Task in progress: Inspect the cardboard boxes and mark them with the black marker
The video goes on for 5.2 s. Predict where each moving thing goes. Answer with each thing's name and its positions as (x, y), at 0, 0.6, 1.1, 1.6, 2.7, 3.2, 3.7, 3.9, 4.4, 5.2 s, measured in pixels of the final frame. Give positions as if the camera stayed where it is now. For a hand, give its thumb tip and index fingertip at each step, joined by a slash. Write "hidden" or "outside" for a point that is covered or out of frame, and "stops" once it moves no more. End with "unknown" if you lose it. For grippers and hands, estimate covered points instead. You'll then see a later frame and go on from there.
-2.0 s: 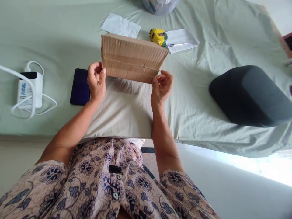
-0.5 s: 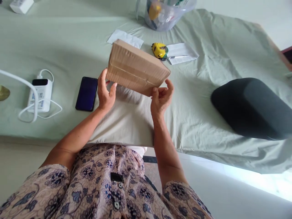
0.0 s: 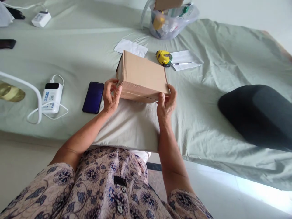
brown cardboard box: (142, 77) (135, 80) (139, 79) (139, 78) (142, 72) (140, 69) (133, 73) (133, 76) (135, 74) (146, 82)
left hand: (119, 88)/(117, 90) (119, 86)/(109, 76) (141, 107)/(137, 89) (132, 99)/(131, 86) (135, 101)/(117, 73) (135, 101)/(115, 73) unknown
right hand: (161, 94)/(166, 85) (150, 101)/(152, 95) (142, 100)/(140, 97) (163, 91)/(160, 89) (142, 97)/(161, 84) (146, 96)/(157, 85) (137, 101)/(140, 98) (134, 104)/(135, 103) (132, 104)/(131, 103) (134, 98)/(139, 94)

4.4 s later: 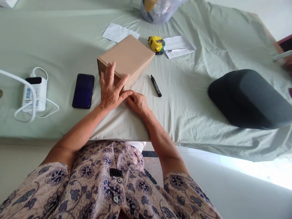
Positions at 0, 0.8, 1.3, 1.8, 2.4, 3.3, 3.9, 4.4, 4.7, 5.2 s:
brown cardboard box: (126, 63) (137, 71) (133, 72) (130, 69) (132, 63) (130, 61) (134, 68) (128, 65) stops
left hand: (133, 95)/(126, 75) (126, 89)/(119, 88) (119, 82)/(116, 80) (112, 79)/(110, 67) (111, 75)/(106, 62) (118, 81)/(98, 62) (110, 82)/(112, 75) (128, 92)/(126, 89) (122, 89)/(122, 84) (108, 75)/(110, 70)
right hand: (125, 96)/(124, 95) (126, 89)/(131, 85) (159, 80)/(158, 76) (155, 81)/(150, 78) (144, 87)/(161, 69) (150, 83)/(157, 72) (142, 84)/(160, 70) (140, 83)/(143, 74) (149, 81)/(147, 73) (142, 82)/(140, 80)

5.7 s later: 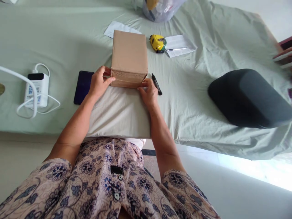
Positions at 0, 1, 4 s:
left hand: (116, 79)/(111, 74) (116, 79)/(112, 85) (120, 79)/(116, 60)

